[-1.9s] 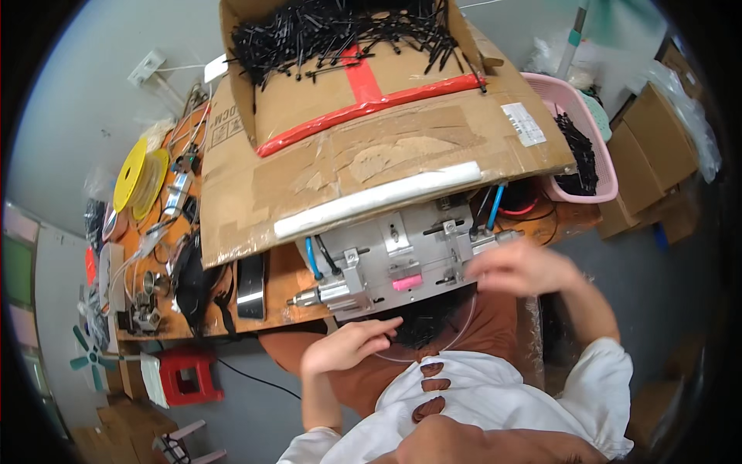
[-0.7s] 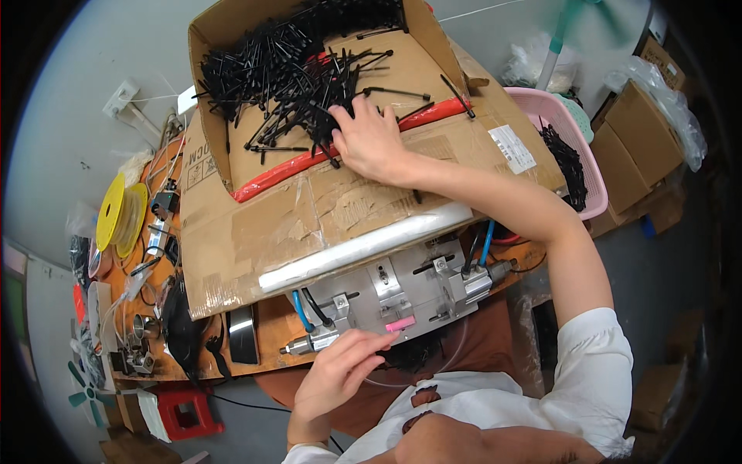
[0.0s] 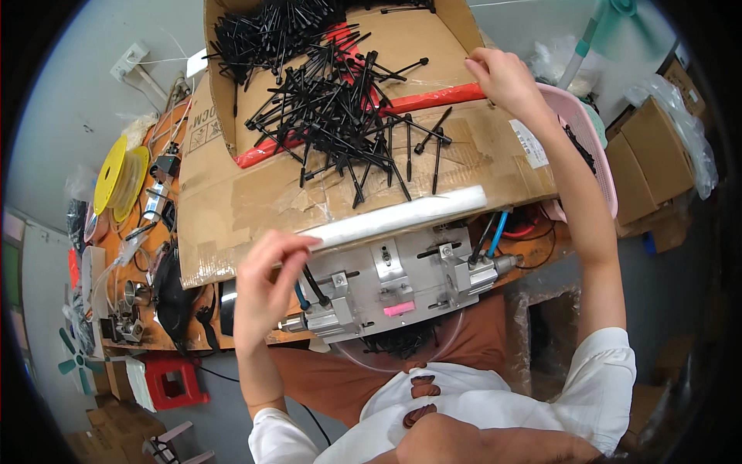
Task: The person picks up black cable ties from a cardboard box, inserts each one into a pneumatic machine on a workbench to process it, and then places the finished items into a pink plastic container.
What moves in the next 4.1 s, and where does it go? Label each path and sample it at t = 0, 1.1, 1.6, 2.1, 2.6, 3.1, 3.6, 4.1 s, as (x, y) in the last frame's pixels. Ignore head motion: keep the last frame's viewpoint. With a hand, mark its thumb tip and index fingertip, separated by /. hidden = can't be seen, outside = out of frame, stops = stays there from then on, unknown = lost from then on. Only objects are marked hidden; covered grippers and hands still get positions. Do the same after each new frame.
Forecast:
black cable tie: hidden hidden hidden hidden (322, 224) (395, 288) (397, 290) hidden
black cable tie: hidden hidden hidden (420, 161) (502, 125) (538, 187) (444, 290) (397, 294)
left hand: (301, 255)/(310, 241) (287, 188)/(310, 173) (326, 170)/(347, 152) (284, 119)/(302, 89) (349, 295)/(330, 244) (411, 332)/(405, 300) (406, 342)/(402, 305) (380, 349)/(365, 313)
right hand: (458, 64)/(463, 66) (433, 141)/(416, 125) (482, 130)/(470, 121) (438, 138)/(421, 135) (520, 110)/(494, 120) (568, 218)/(546, 183) (438, 328)/(443, 297) (405, 336)/(396, 304)

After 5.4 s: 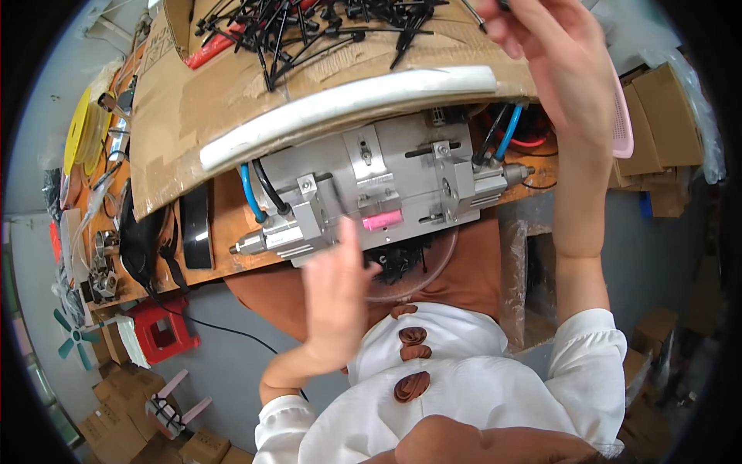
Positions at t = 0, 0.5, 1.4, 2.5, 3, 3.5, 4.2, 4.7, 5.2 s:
black cable tie: (340, 203) (375, 200) hidden hidden hidden hidden hidden hidden hidden
black cable tie: (501, 5) (535, 76) hidden hidden hidden hidden hidden hidden hidden
black cable tie: hidden hidden (342, 43) (356, 203) (377, 201) hidden hidden hidden hidden
black cable tie: hidden hidden hidden (514, 18) (522, 74) (382, 204) hidden hidden hidden
black cable tie: hidden hidden hidden (291, 81) (291, 81) (301, 76) (386, 203) (379, 223) hidden
black cable tie: hidden hidden hidden hidden hidden hidden hidden (467, 133) (381, 202)
left hand: (364, 266)/(348, 221) (381, 263)/(380, 216) (321, 65)/(317, 46) (361, 271)/(370, 226) (382, 264)/(380, 217) (343, 77)/(322, 56) (388, 268)/(390, 220) (347, 183)/(350, 133) (291, 79)/(299, 60)
right hand: outside (501, 177)/(516, 137) (386, 61)/(377, 41) (537, 12)/outside (547, 135)/(529, 102) (396, 266)/(387, 223) outside (478, 120)/(470, 93) (396, 257)/(385, 219)

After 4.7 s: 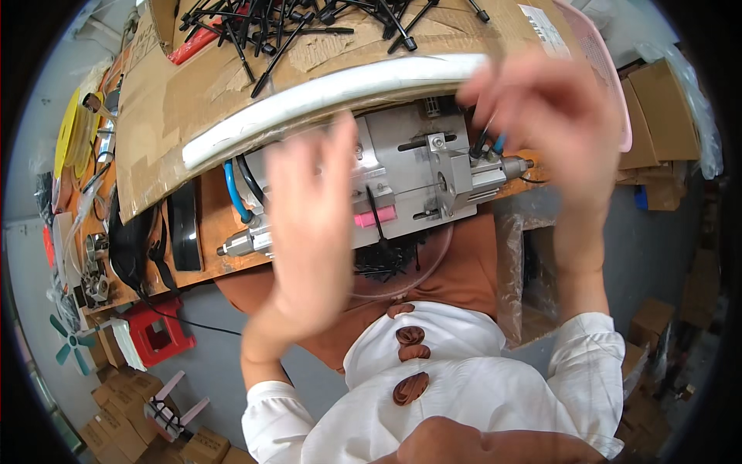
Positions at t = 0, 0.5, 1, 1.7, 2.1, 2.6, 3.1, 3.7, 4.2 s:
black cable tie: (489, 116) (379, 195) (390, 214) hidden hidden hidden hidden hidden hidden
black cable tie: hidden (304, 54) (259, 79) (375, 192) hidden hidden hidden hidden hidden
black cable tie: hidden hidden (432, 16) (571, 41) (381, 199) (381, 214) hidden hidden hidden
black cable tie: (319, 31) (319, 31) (319, 31) (319, 31) (319, 31) (334, 60) (372, 189) (384, 209) hidden
black cable tie: hidden hidden hidden hidden hidden hidden hidden (428, 193) (376, 193)
left hand: (341, 173)/(346, 117) (281, 59)/(290, 38) (280, 95)/(263, 76) (378, 263)/(381, 210) (286, 36)/(299, 12) (299, 72)/(296, 57) (367, 265)/(369, 212) (387, 263)/(373, 213) (349, 249)/(326, 196)
right hand: (494, 104)/(485, 74) (394, 253)/(383, 213) (433, 24)/(440, 1) (534, 106)/(548, 69) (397, 266)/(388, 219) (430, 217)/(412, 180) outside (420, 248)/(431, 205) (392, 263)/(381, 216)

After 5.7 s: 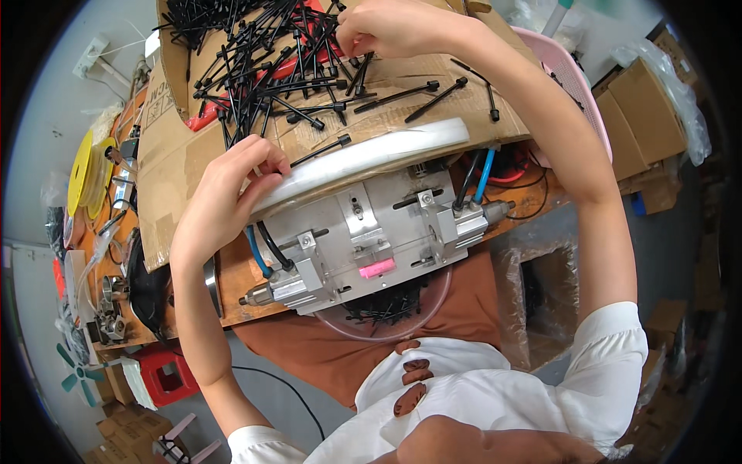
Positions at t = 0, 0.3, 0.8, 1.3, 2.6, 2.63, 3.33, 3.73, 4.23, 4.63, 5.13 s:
black cable tie: (315, 152) (329, 138) (333, 135) hidden (371, 248) (372, 250) hidden hidden hidden hidden hidden
black cable tie: hidden hidden hidden hidden (428, 250) (425, 253) (373, 251) (381, 268) hidden hidden hidden
black cable tie: hidden hidden hidden hidden hidden hidden (286, 99) (273, 169) (371, 247) (369, 245) hidden
left hand: (274, 182)/(280, 171) (313, 145)/(320, 129) (318, 137)/(324, 126) (332, 150)/(311, 149) (389, 301)/(381, 260) (384, 293)/(376, 250) (254, 102)/(267, 95) (288, 226)/(281, 184) (380, 309)/(378, 264) (361, 284)/(371, 234) (270, 132)/(276, 114)
right hand: (365, 50)/(353, 54) (362, 54)/(357, 57) (578, 35)/(584, 36) (416, 87)/(429, 78) (444, 261)/(446, 235) (433, 275)/(435, 246) (391, 302)/(379, 266) (394, 55)/(396, 32) (404, 17)/(407, 14) (423, 40)/(427, 34) (440, 45)/(427, 37)

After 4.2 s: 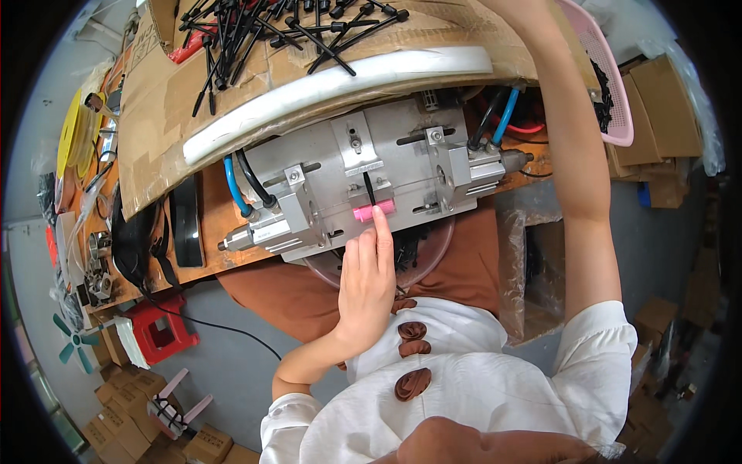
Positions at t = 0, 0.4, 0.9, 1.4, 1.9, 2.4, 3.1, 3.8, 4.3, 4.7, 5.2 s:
black cable tie: hidden hidden (295, 16) (367, 185) hidden hidden hidden hidden hidden hidden hidden
black cable tie: hidden hidden hidden (505, 7) (420, 189) (369, 191) (374, 211) hidden hidden hidden hidden
black cable tie: hidden hidden hidden hidden hidden hidden (309, 152) (381, 204) hidden hidden hidden
black cable tie: hidden hidden hidden hidden hidden hidden hidden (422, 190) (379, 205) hidden hidden
black cable tie: hidden hidden hidden hidden hidden hidden hidden hidden (309, 33) (370, 189) hidden
black cable tie: hidden hidden (378, 44) (378, 44) (378, 44) (378, 44) (378, 44) (378, 44) (378, 44) (385, 129) (389, 199)
left hand: (375, 260)/(375, 208) (355, 229)/(370, 170) (258, 51)/(265, 30) (393, 246)/(376, 208) (381, 219)/(377, 165) outside/(307, 2) (335, 222)/(312, 169) (330, 159)/(342, 111) (310, 147)/(329, 81) (378, 259)/(379, 210) (235, 68)/(259, 27)
right hand: outside outside outside (541, 31)/(521, 25) (421, 241)/(427, 194) (381, 256)/(374, 213) outside (418, 245)/(419, 206) (407, 224)/(387, 186) (444, 4)/outside (406, 260)/(393, 232)

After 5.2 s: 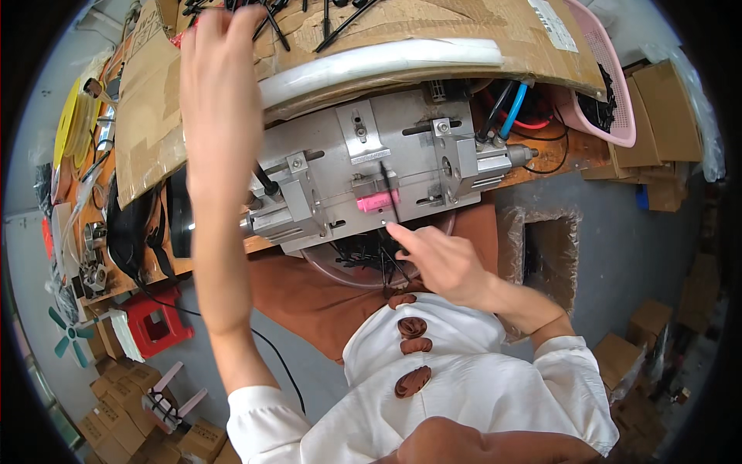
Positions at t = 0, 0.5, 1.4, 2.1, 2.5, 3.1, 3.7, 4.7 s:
black cable tie: (390, 191) (374, 185) (375, 201) hidden hidden hidden hidden hidden
black cable tie: hidden hidden (298, 14) (370, 182) (382, 219) hidden hidden hidden
black cable tie: hidden hidden hidden (534, 9) (385, 190) (389, 236) hidden hidden
black cable tie: hidden (347, 23) (347, 23) (347, 23) (347, 23) (347, 23) (452, 147) (371, 184)
left hand: (236, 55)/(262, 14) (283, 25)/(302, 1) (277, 41)/(294, 23) (374, 252)/(378, 198) (315, 83)/(335, 31) (351, 235)/(354, 184) (353, 198)/(366, 133) (256, 33)/(258, 21)
right hand: (405, 253)/(394, 225) (391, 247)/(373, 203) outside (537, 28)/(520, 2) (414, 248)/(396, 209) (395, 35)/(371, 3) (526, 140)/(503, 138) (390, 228)/(376, 181)

